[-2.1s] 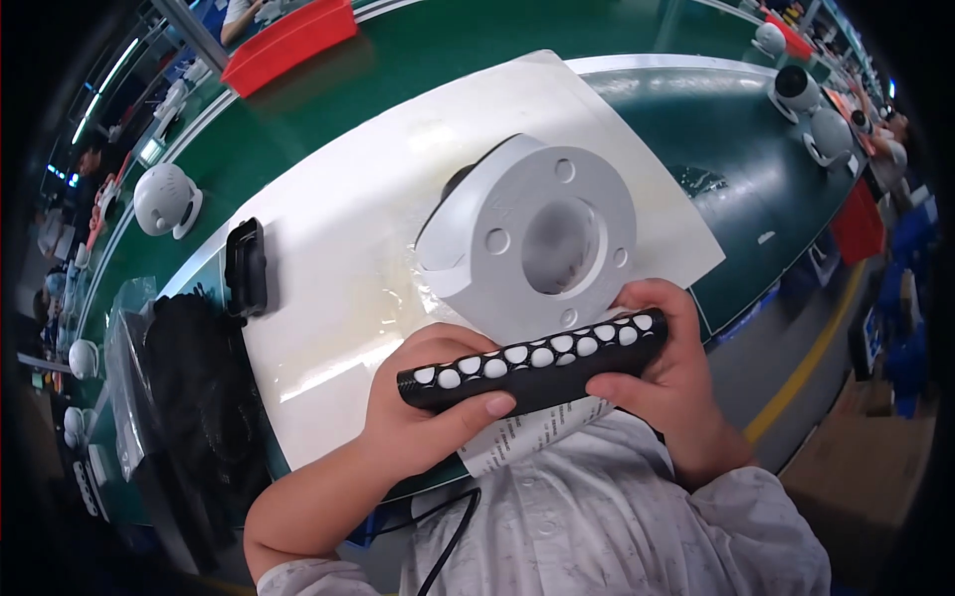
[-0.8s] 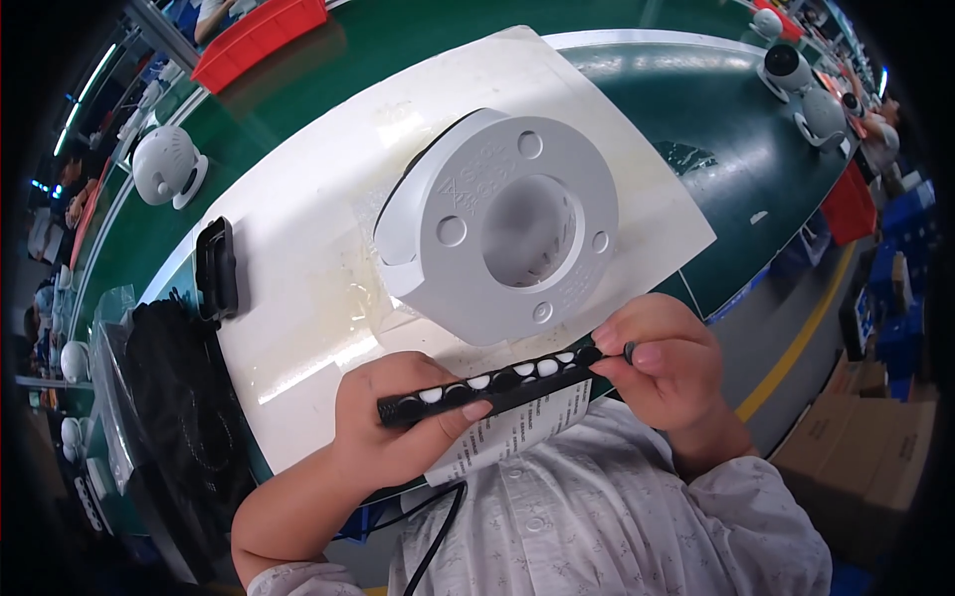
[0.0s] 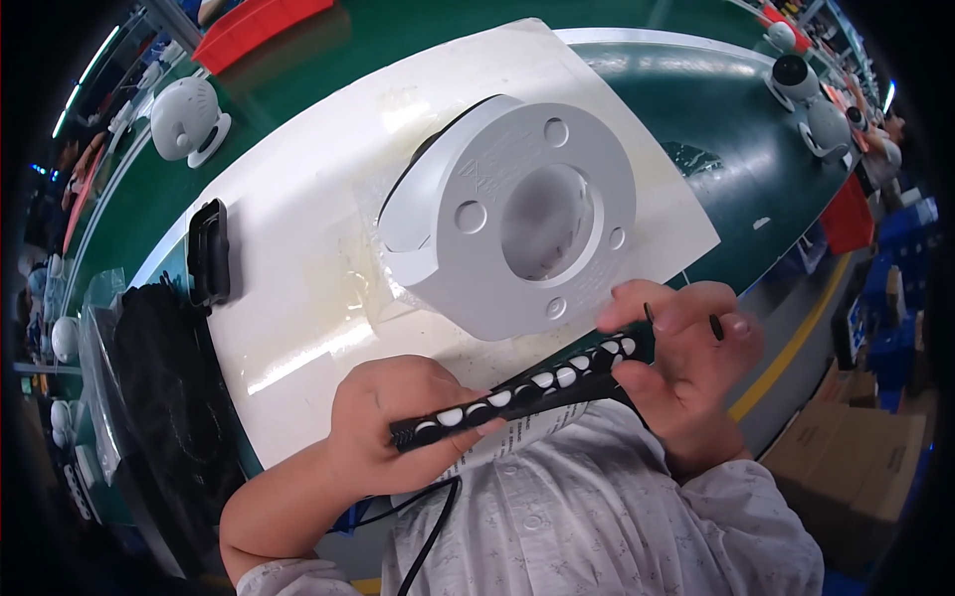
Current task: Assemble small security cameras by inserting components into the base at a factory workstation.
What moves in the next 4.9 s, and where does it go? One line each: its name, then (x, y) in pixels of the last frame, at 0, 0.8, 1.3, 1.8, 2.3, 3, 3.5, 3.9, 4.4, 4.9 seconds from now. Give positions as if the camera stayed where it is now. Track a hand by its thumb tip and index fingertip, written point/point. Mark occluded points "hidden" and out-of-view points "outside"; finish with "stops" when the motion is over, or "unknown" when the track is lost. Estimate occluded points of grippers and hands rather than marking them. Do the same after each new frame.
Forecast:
white round camera with ring base: (509, 215) (496, 222) (512, 222) (504, 218) (490, 218) (496, 219) (514, 212) stops
left hand: (485, 422)/(478, 407) (461, 410)/(484, 386) (469, 405)/(483, 385) (468, 409)/(494, 383) (472, 404)/(485, 385) (473, 413)/(494, 379) (475, 408)/(487, 375) (474, 396)/(482, 370) (481, 400)/(484, 376) (466, 401)/(474, 376)
right hand: (624, 358)/(680, 340) (576, 162)/(640, 18) (586, 204)/(506, 152) (547, 224)/(628, 17) (505, 253)/(510, 48) (536, 251)/(520, 117) (634, 239)/(624, 229) (627, 271)/(623, 232) (592, 363)/(625, 289) (592, 334)/(606, 328)

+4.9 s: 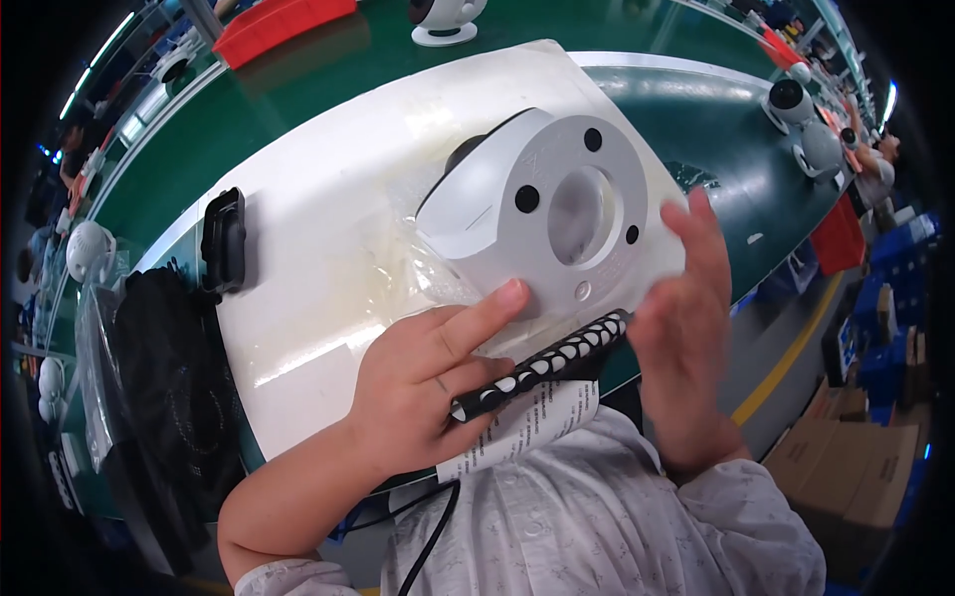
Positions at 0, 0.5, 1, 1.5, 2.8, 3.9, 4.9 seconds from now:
black sheet of adhesive rubber pads: (540, 368) (537, 369) (539, 366) (553, 495) (534, 385) (555, 372) (558, 382)
white round camera with ring base: (533, 212) (531, 210) (536, 209) (536, 212) (533, 213) outside outside
white round camera with ring base: (446, 18) (446, 18) (446, 18) (446, 18) (446, 18) (446, 18) (602, 7)
left hand: (484, 395)/(497, 366) (488, 393)/(497, 363) (488, 390)/(499, 364) (496, 495)/(527, 485) (488, 404)/(473, 383) (508, 400)/(505, 374) (511, 407)/(505, 389)
right hand: (612, 321)/(625, 315) (602, 293)/(605, 283) (575, 344)/(600, 330) (576, 350)/(565, 325) (606, 313)/(603, 288) (465, 43)/(462, 41) (623, 20)/(632, 17)

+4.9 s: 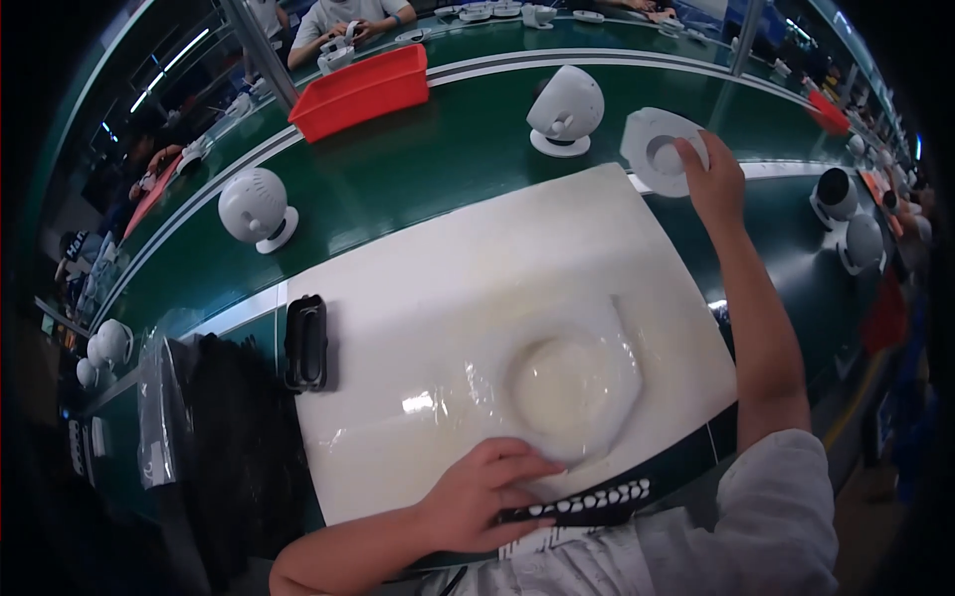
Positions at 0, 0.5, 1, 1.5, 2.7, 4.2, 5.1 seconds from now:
black sheet of adhesive rubber pads: (582, 505) (572, 509) (562, 494) (552, 489) (550, 502) (556, 491) (552, 489)
white round camera with ring base: (662, 150) (559, 404) (564, 376) (564, 376) (566, 382) (559, 382) (569, 369)
left hand: (541, 521)/(539, 506) (542, 529)/(540, 513) (531, 514)/(517, 496) (521, 505)/(517, 495) (506, 507)/(517, 498) (513, 498)/(524, 484) (522, 495)/(520, 483)
right hand: (682, 142)/(690, 135) (634, 381)/(629, 337) (601, 496)/(629, 462) (601, 490)/(612, 490) (650, 356)/(708, 249) (598, 394)/(530, 371) (587, 451)/(586, 451)

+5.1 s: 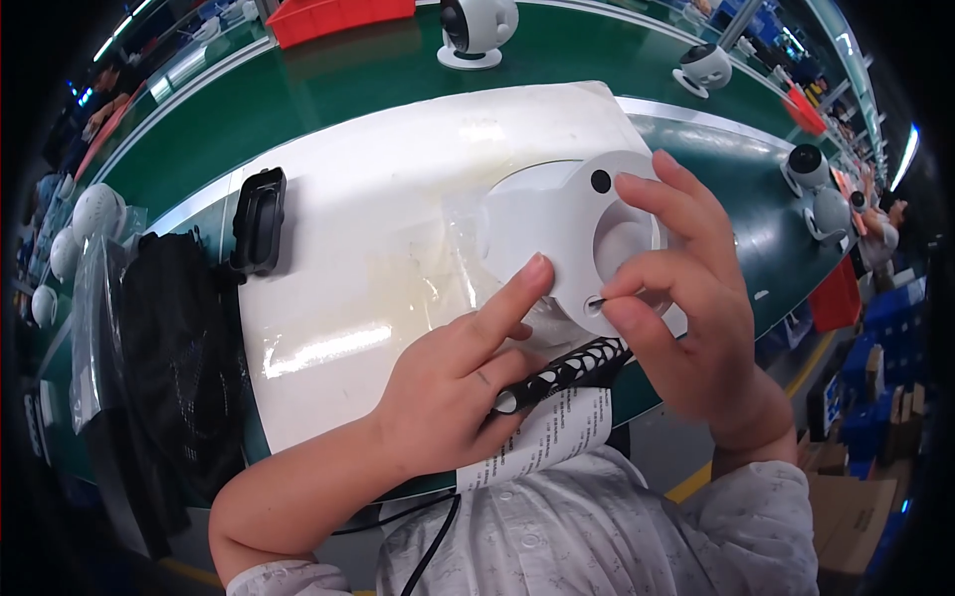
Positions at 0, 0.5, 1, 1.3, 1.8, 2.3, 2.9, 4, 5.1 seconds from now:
black sheet of adhesive rubber pads: (564, 375) (564, 378) (579, 383) (577, 381) (578, 381) (575, 395) (576, 389) (570, 383) (546, 375)
white round camera with ring base: (573, 243) (577, 243) (586, 244) (590, 243) (591, 244) (586, 230) (490, 40) (593, 26) (593, 26)
white round camera with ring base: (477, 28) (477, 28) (477, 28) (477, 28) (477, 28) (477, 28) (477, 28) (598, 233) (534, 242)
left hand: (524, 389)/(528, 368) (525, 390)/(538, 367) (505, 402)/(538, 375) (499, 395)/(542, 375) (500, 392)/(541, 376) (510, 407)/(554, 379) (513, 409)/(544, 374) (510, 412)/(542, 379) (514, 396)/(478, 401)
right hand: (624, 303)/(627, 299) (620, 358)/(624, 319) (673, 309)/(685, 307) (679, 319)/(682, 305) (682, 290)/(666, 224) (636, 199)/(618, 192) (474, 96)/(478, 95) (677, 190)/(646, 170) (631, 369)/(646, 340)

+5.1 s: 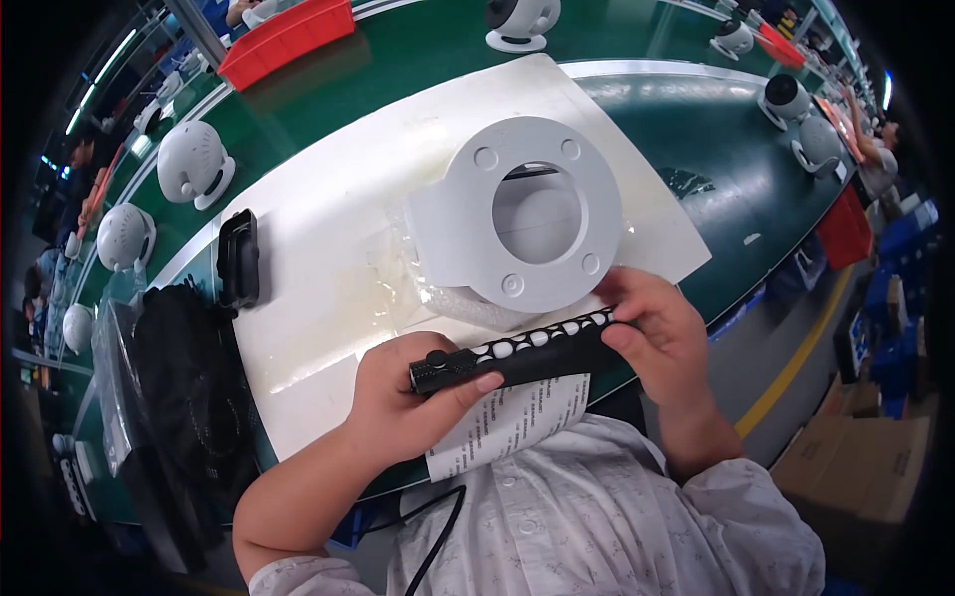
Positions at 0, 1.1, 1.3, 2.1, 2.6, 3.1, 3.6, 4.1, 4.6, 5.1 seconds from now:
black sheet of adhesive rubber pads: (519, 356) (474, 401) (447, 393) (410, 410) (387, 417) (357, 429) (337, 436) (321, 447) (304, 439) (306, 438)
white round camera with ring base: (516, 218) (516, 218) (500, 238) (480, 249) (441, 264) (408, 268) (371, 281) (335, 297) (280, 321) (256, 315)
left hand: (490, 381)/(457, 390) (422, 419)/(430, 403) (404, 404)/(406, 389) (367, 421)/(371, 406) (350, 426)/(353, 411) (330, 428)/(327, 420) (319, 437)/(305, 426) (301, 452)/(286, 440) (293, 442)/(267, 432) (286, 443)/(278, 432)
right hand: (610, 338)/(620, 304) (522, 221)/(545, 105) (503, 181)/(508, 26) (343, 202)/(285, 11) (303, 282)/(262, 175) (332, 374)/(332, 366) (311, 442)/(306, 369) (311, 474)/(287, 476) (326, 398)/(314, 384) (296, 329)/(307, 298)

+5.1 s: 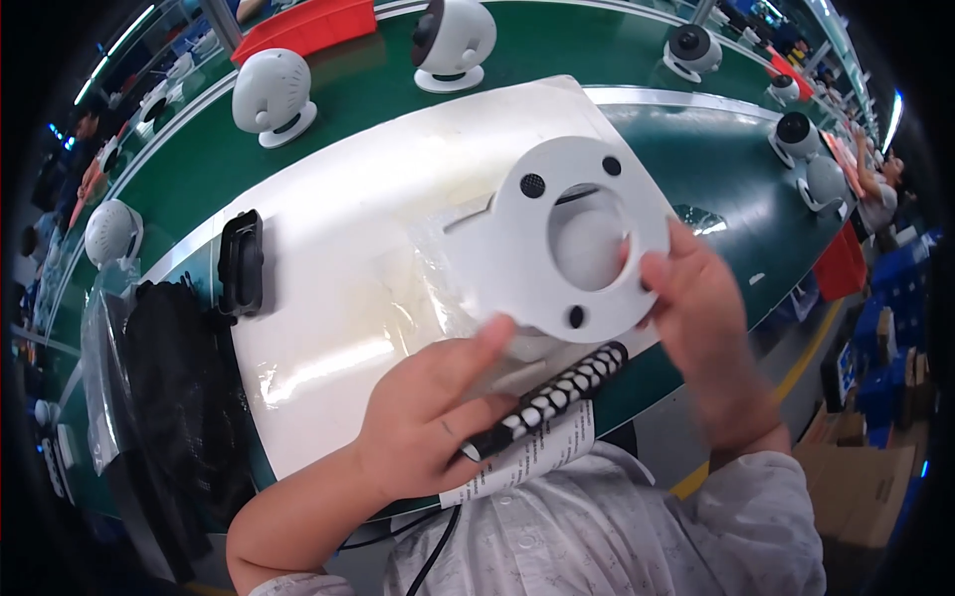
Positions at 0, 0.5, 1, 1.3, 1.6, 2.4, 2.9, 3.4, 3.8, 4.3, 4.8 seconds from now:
black sheet of adhesive rubber pads: (548, 401) (508, 383) (466, 385) (466, 394) (482, 409) (446, 441) (487, 414) (437, 433) (394, 446) (360, 457) (306, 465)
white round camera with ring base: (558, 243) (580, 15) (629, 36) stops
white round camera with ring base: (452, 42) (452, 42) (434, 26) (359, 120) (409, 351) (471, 333) (471, 333) (401, 328) (392, 310) (273, 336) (268, 328)
left hand: (491, 419)/(507, 399) (482, 404)/(483, 377) (440, 401)/(440, 379) (433, 415)/(439, 388) (433, 433)/(452, 407) (460, 435)/(452, 422) (476, 435)/(432, 435) (410, 442)/(391, 433) (367, 455)/(345, 440) (337, 464)/(315, 449) (305, 473)/(273, 453)
right hand: (644, 255)/(608, 238) (568, 56)/(568, 55) (448, 80)/(457, 45) (482, 76)/(486, 51) (527, 230)/(513, 202) (476, 467)/(453, 477) (506, 494)/(492, 490) (489, 267)/(461, 126) (375, 231)/(275, 48) (284, 322)/(197, 254) (309, 416)/(303, 411)

